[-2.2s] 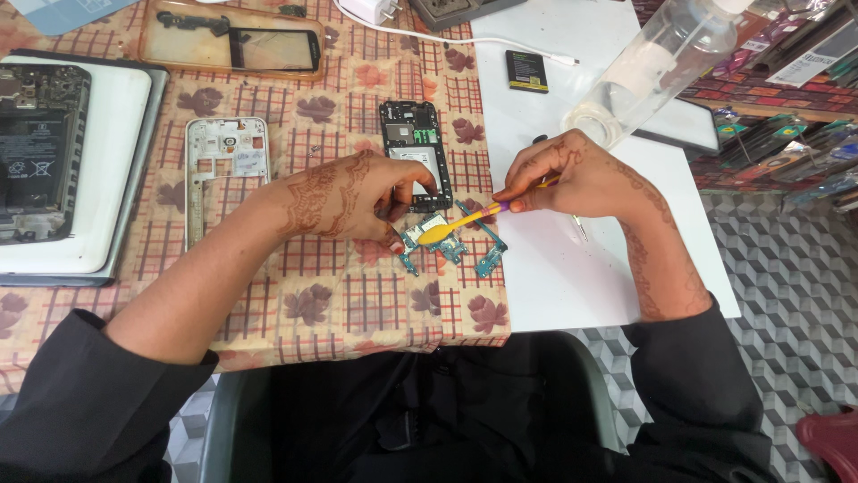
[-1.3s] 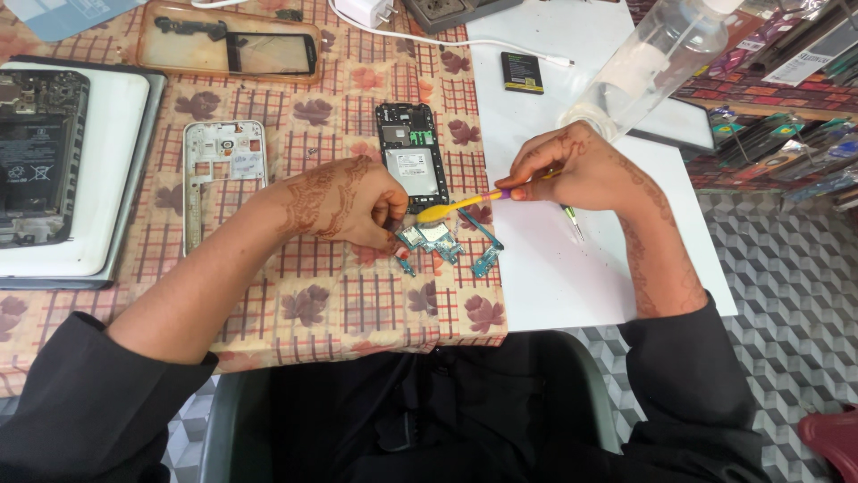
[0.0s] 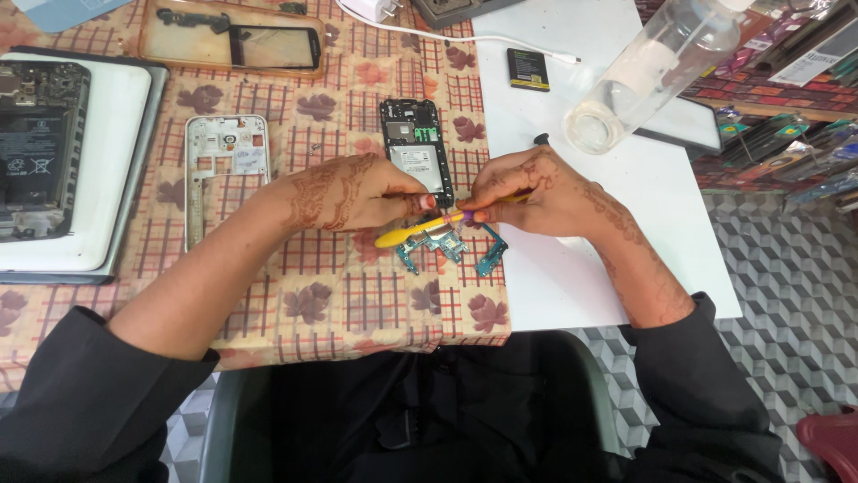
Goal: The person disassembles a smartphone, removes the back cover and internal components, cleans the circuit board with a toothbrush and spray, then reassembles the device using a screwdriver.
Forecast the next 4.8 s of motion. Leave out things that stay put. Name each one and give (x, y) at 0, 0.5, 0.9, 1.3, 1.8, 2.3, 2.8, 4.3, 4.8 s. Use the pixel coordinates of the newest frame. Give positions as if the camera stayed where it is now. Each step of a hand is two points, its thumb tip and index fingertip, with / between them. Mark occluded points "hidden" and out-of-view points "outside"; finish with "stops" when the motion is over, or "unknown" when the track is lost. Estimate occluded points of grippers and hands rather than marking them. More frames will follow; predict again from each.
yellow and purple toothbrush: (453, 217) (481, 245) (482, 224) (491, 220) (533, 208) (527, 207) (494, 209) (564, 192) (568, 204)
teal main circuit board: (430, 240) (435, 240) (434, 240) (439, 238) (459, 234) (459, 234) (462, 235) (456, 243) (447, 242)
left hand: (413, 207)/(427, 216) (403, 245)/(422, 228) (403, 243)/(426, 228) (403, 235)/(421, 230) (397, 231)/(421, 230) (396, 230)/(422, 229) (402, 230)/(424, 231) (432, 280)/(458, 233) (421, 279)/(447, 227)
right hand: (479, 224)/(463, 210) (508, 245)/(493, 234) (503, 226)/(493, 212) (512, 224)/(504, 212) (553, 209)/(547, 198) (543, 209)/(537, 197) (516, 213)/(508, 201) (586, 195)/(575, 180) (586, 206)/(581, 198)

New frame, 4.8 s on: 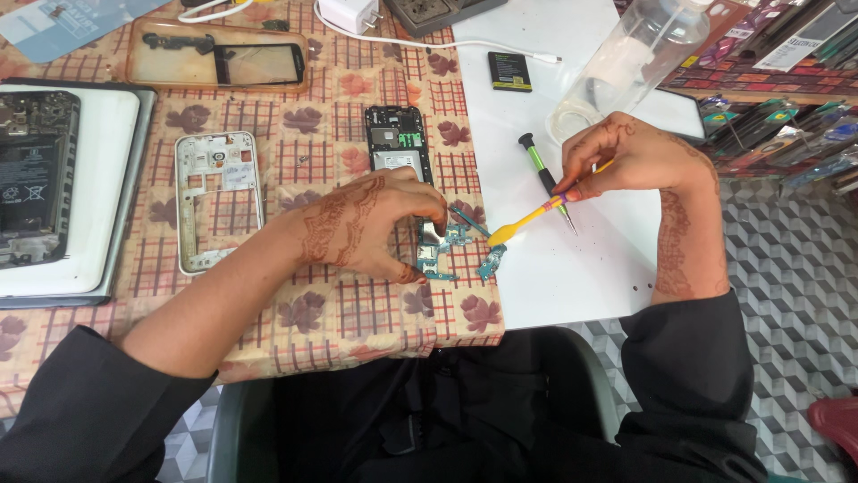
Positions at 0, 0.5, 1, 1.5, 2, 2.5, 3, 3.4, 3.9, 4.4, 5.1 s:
yellow and purple toothbrush: (555, 201) (529, 179) (502, 129) (493, 168) (498, 184) (498, 164) (494, 145) (489, 150) (484, 146) (484, 152) (493, 146)
teal main circuit board: (437, 246) (329, 260) stops
black smartphone chassis: (399, 153) (399, 153) (402, 159) (405, 193) (403, 202) stops
green and black screwdriver: (548, 182) (548, 182) (548, 182) (548, 182) (548, 182) (548, 182) (548, 182) (548, 182) (530, 189) (512, 200) (501, 208)
left hand: (412, 283)/(435, 230) (312, 292)/(371, 224) (404, 219)/(385, 111) (398, 259)/(401, 131) (398, 271)/(396, 137) stops
right hand: (573, 202)/(568, 194) (548, 181)/(538, 170) (522, 139)/(509, 120) (520, 173)/(506, 162) (516, 186)/(510, 177) (516, 170)/(508, 160) (513, 149)/(507, 140) (510, 157)/(502, 145) (503, 154)/(494, 143) (502, 158)/(492, 146) (512, 150)/(504, 136)

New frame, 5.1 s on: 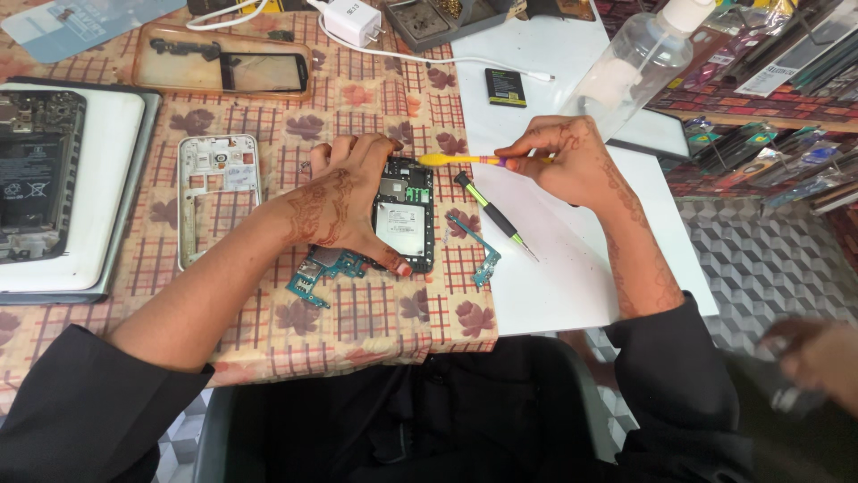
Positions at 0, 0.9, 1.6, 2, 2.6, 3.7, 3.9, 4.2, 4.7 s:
yellow and purple toothbrush: (489, 160) (473, 148) (474, 144) (469, 152) (459, 157) (446, 182) (468, 183) (441, 181) (453, 173)
left hand: (396, 280)/(394, 147) (390, 269)/(384, 146) (390, 270)/(383, 144) (390, 271)/(383, 143) (390, 270)/(379, 139) stops
right hand: (508, 164)/(500, 151) (503, 154)/(486, 141) (492, 148)/(482, 135) (490, 157)/(480, 144) (478, 161)/(468, 149) (470, 185)/(450, 170) (491, 182)/(477, 171) (465, 183)/(449, 172) (473, 178)/(462, 165)

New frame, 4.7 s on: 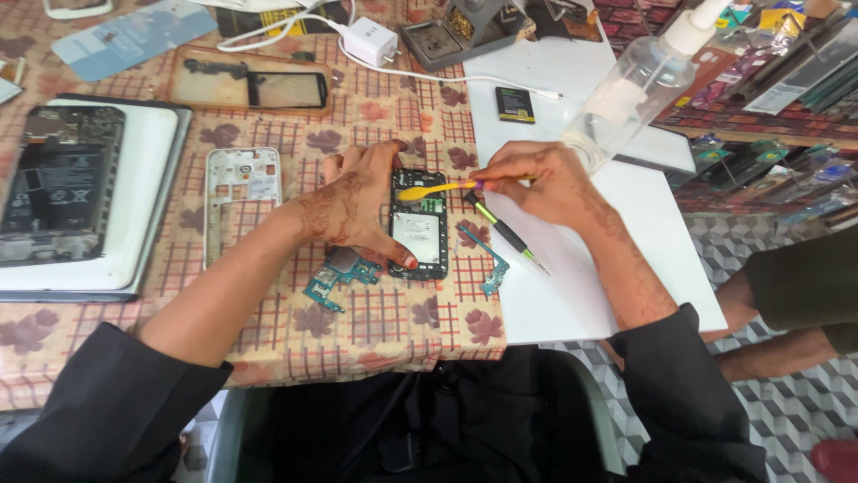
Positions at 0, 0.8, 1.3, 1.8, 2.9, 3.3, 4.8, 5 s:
yellow and purple toothbrush: (466, 184) (476, 173) (461, 182) (484, 182) (491, 187) (477, 190) (476, 160) (469, 158)
teal main circuit board: (339, 271) (339, 271) (339, 271) (339, 271) (339, 271) (339, 271) (343, 262) (367, 243)
left hand: (402, 272)/(393, 149) (402, 273)/(391, 149) (403, 273)/(390, 148) (404, 272)/(389, 149) (401, 270)/(393, 151) (405, 265)/(392, 148) (324, 279)/(345, 238) (350, 249)/(384, 213)
right hand: (486, 188)/(476, 176) (497, 177)/(487, 164) (481, 187)/(471, 174) (506, 184)/(494, 172) (507, 191)/(500, 181) (499, 194)/(490, 181) (489, 167)/(489, 149) (494, 154)/(495, 145)

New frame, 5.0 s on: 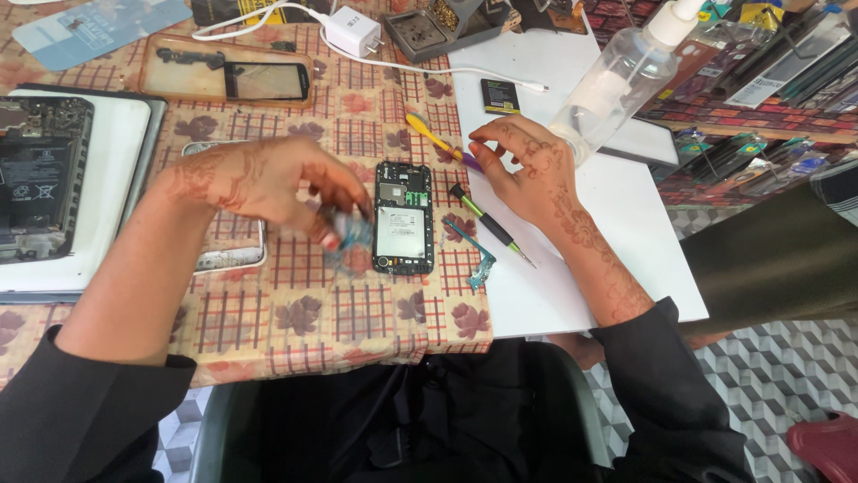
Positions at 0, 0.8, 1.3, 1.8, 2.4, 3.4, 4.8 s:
teal main circuit board: (349, 239) (407, 176) (393, 183) (394, 183) (401, 191) stops
left hand: (331, 245)/(366, 208) (392, 175)/(390, 163) (384, 190)/(376, 154) (383, 189)/(378, 155) (367, 194)/(389, 188) (345, 205)/(380, 200) (385, 218)/(376, 188)
right hand: (477, 148)/(478, 138) (433, 211)/(425, 165) (422, 218)/(408, 198) (423, 213)/(407, 197) (440, 199)/(419, 188) (424, 237)/(424, 202) (456, 189)/(437, 171)

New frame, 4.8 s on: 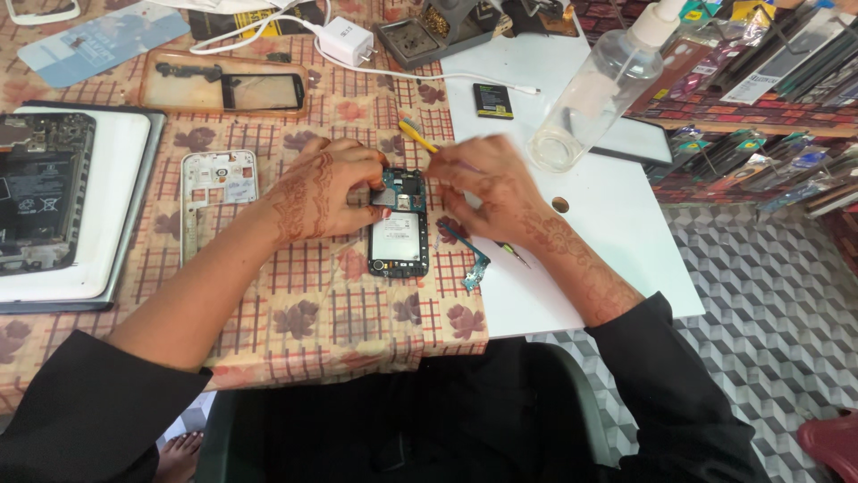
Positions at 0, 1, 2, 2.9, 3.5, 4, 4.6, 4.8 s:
clear spray bottle: (599, 93) (594, 97) (593, 109) (573, 90) (466, 137) hidden hidden hidden
left hand: (382, 223)/(373, 194) (381, 217)/(372, 193) (389, 205)/(378, 166) (385, 217)/(380, 165) (398, 201)/(396, 126) (383, 165)/(344, 85) (385, 212)/(385, 175) (379, 206)/(379, 173)
right hand: (452, 193)/(432, 176) (563, 85)/outside (578, 68)/(670, 5) (552, 95)/(689, 39) (526, 173)/(606, 79) (480, 142)/(496, 104) (459, 201)/(470, 183) (454, 216)/(462, 197)

